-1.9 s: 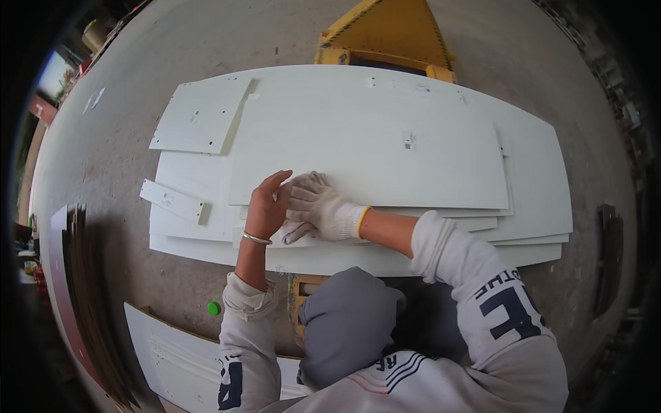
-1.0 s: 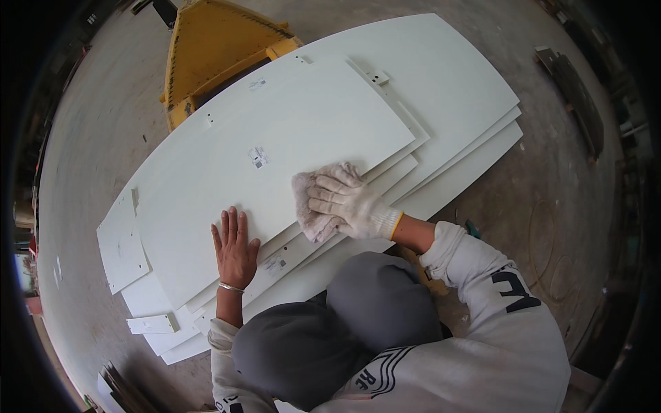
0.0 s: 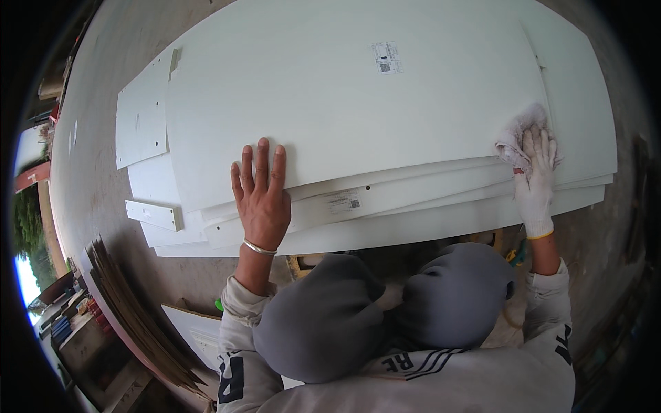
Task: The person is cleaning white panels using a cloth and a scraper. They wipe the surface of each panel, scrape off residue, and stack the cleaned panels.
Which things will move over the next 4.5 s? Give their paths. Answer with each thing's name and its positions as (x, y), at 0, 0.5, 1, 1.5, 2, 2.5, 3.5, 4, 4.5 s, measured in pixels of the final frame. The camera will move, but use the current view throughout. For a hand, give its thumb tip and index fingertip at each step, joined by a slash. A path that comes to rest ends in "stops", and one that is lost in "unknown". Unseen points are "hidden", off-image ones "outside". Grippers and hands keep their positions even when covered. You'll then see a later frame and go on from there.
pinkish cleaning cloth: (523, 138) (503, 144) (505, 74) (507, 91) (550, 218) (556, 224) (558, 227) (570, 233) (566, 170)
white rectangular panel: (346, 88) (346, 88) (346, 88) (346, 88) (346, 86) (347, 14) (385, 88) (372, 113) (372, 113)
left hand: (268, 190)/(279, 145) (264, 187)/(262, 148) (248, 208)/(243, 173) (260, 194)/(256, 149) (278, 175)/(293, 135) (166, 34)/(157, 30) (278, 22)/(261, 28) (284, 216)/(280, 202) (274, 264)/(273, 258)
right hand: (520, 166)/(527, 130) (493, 179)/(501, 139) (496, 90)/(508, 71) (493, 109)/(506, 89) (568, 236)/(568, 212) (576, 248)/(580, 212) (574, 257)/(575, 226) (579, 257)/(582, 232) (585, 187)/(579, 156)

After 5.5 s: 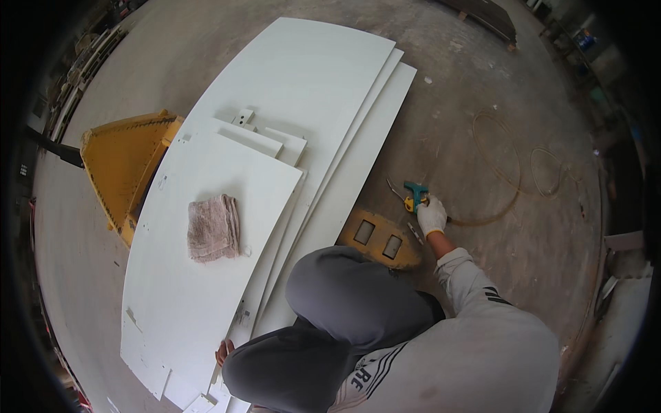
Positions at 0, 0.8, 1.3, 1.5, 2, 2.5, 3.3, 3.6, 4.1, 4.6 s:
teal scraper: (416, 192) (388, 156) (292, 168) (297, 173) (286, 185) (245, 148) (216, 137) (220, 137) (215, 141) (207, 149)
left hand: (236, 349)/(227, 341) (172, 225)/(167, 216) (178, 224)/(172, 212) (181, 221)/(174, 207) (184, 221)/(173, 210) (186, 218)/(175, 206) (186, 218)/(175, 208) (187, 218)/(176, 207) (188, 221)/(175, 210) (183, 225)/(168, 217)
right hand: (422, 202)/(430, 197) (387, 181)/(396, 157) (314, 185)/(304, 170) (319, 187)/(310, 173) (313, 198)/(306, 182) (263, 148)/(262, 142) (229, 135)/(225, 130) (238, 128)/(227, 129) (233, 128)/(222, 133) (226, 138)/(216, 141)

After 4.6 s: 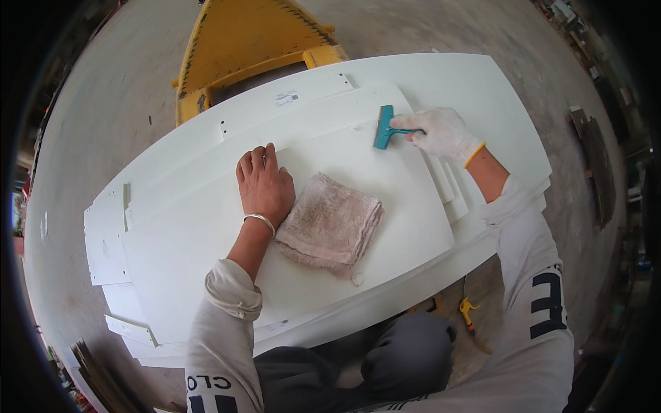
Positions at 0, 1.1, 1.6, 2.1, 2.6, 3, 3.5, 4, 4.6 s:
teal scraper: (386, 128) (208, 198) (149, 226) (132, 237) (138, 252) (153, 299) (167, 333) (204, 273) (301, 244)
left hand: (280, 171)/(269, 146) (209, 302)/(193, 279) (218, 299)/(198, 278) (222, 298)/(202, 275) (224, 295)/(201, 273) (222, 292)/(201, 270) (215, 293)/(202, 277) (236, 330)/(215, 312) (241, 347)/(224, 326)
right hand: (411, 137)/(395, 127) (228, 191)/(217, 191) (158, 216)/(152, 217) (138, 222)/(133, 227) (139, 243)/(137, 245) (150, 282)/(151, 291) (162, 311)/(165, 323) (232, 281)/(201, 264) (337, 252)/(304, 229)

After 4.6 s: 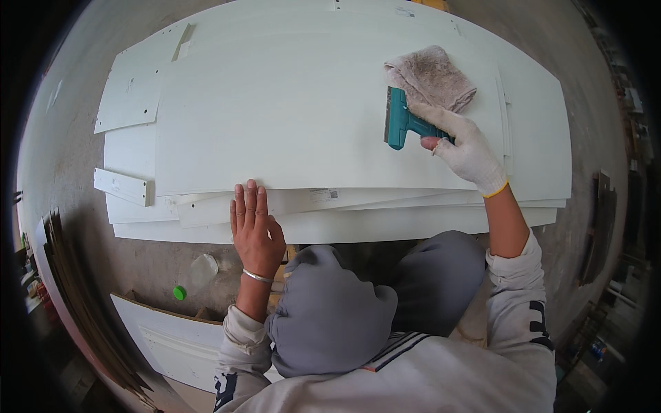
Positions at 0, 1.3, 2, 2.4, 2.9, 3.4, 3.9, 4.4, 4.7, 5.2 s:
pinkish cleaning cloth: (432, 81) (432, 81) (362, 114) (385, 103) (364, 99) (372, 90) (504, 115) (486, 170) (482, 162) (481, 70)
clear bottle with green cap: (198, 275) (198, 275) (197, 272) (169, 246) (249, 72) (252, 43) (236, 61) (248, 64) stops
left hand: (264, 218)/(261, 185) (240, 279)/(225, 269) (202, 270)/(188, 271) (181, 239)/(160, 234) (247, 68)/(258, 61) (243, 50)/(257, 42) (243, 65)/(222, 56) (232, 120)/(207, 95) (235, 120)/(212, 95) (242, 126)/(216, 102)
right hand: (431, 139)/(412, 106) (489, 244)/(505, 235) (360, 132)/(358, 116) (407, 102)/(391, 82) (404, 84)/(373, 72) (423, 79)/(384, 59) (504, 114)/(493, 91) (457, 186)/(472, 164) (458, 175)/(470, 157) (470, 71)/(477, 70)

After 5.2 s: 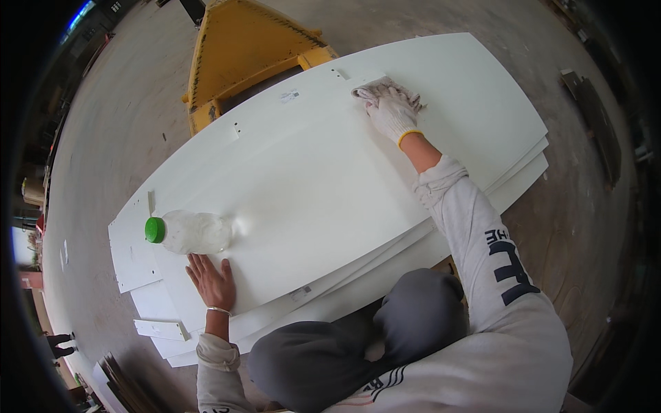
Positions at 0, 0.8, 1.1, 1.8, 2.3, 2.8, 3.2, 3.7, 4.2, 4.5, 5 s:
pinkish cleaning cloth: (382, 95) (332, 115) (330, 113) (390, 135) (309, 175) (354, 225) (454, 178) (446, 178) (336, 250) (292, 269) (282, 275)
clear bottle with green cap: (192, 232) (192, 232) (192, 232) (192, 232) (192, 232) (264, 169) (327, 137) stops
left hand: (224, 261)/(196, 251) (230, 262)/(201, 248) (223, 266)/(195, 254) (222, 263)/(194, 248) (207, 257)/(176, 236) (270, 173)/(254, 158) (306, 184)/(282, 162) (281, 293)/(241, 261) (272, 293)/(239, 261) (264, 295)/(236, 263) (247, 309)/(226, 294)
right hand: (370, 107)/(379, 97) (342, 121)/(344, 108) (314, 128)/(320, 114) (387, 155)/(393, 136) (325, 201)/(320, 183) (372, 261)/(364, 237) (444, 208)/(449, 185) (435, 201)/(445, 178) (356, 282)/(338, 265) (326, 295)/(306, 290) (303, 298)/(281, 295)

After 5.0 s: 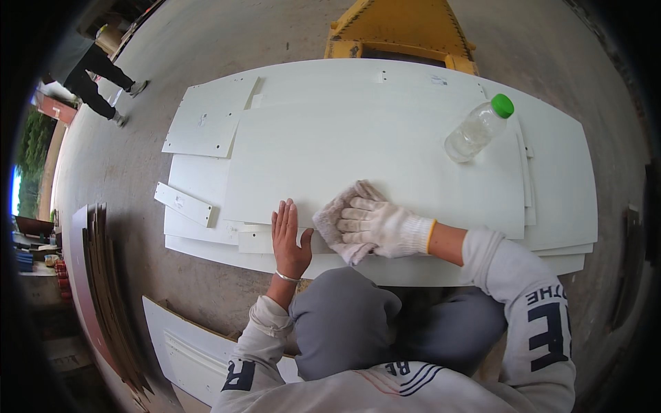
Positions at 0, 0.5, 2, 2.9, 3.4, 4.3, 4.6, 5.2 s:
pinkish cleaning cloth: (344, 221) (376, 104) (236, 158) (296, 222) (268, 218) (273, 215) (467, 231) (516, 312)
left hand: (300, 232)/(293, 205) (330, 242)/(326, 215) (345, 232)/(342, 204) (321, 271)/(323, 255) (245, 241)/(245, 229) (243, 231)/(236, 202) (244, 227)/(233, 200) (317, 222)/(337, 189)
right hand: (366, 248)/(346, 236) (363, 117)/(370, 97) (244, 175)/(230, 169) (320, 240)/(291, 235) (284, 249)/(271, 232) (276, 250)/(266, 226) (473, 260)/(461, 243) (534, 315)/(532, 307)

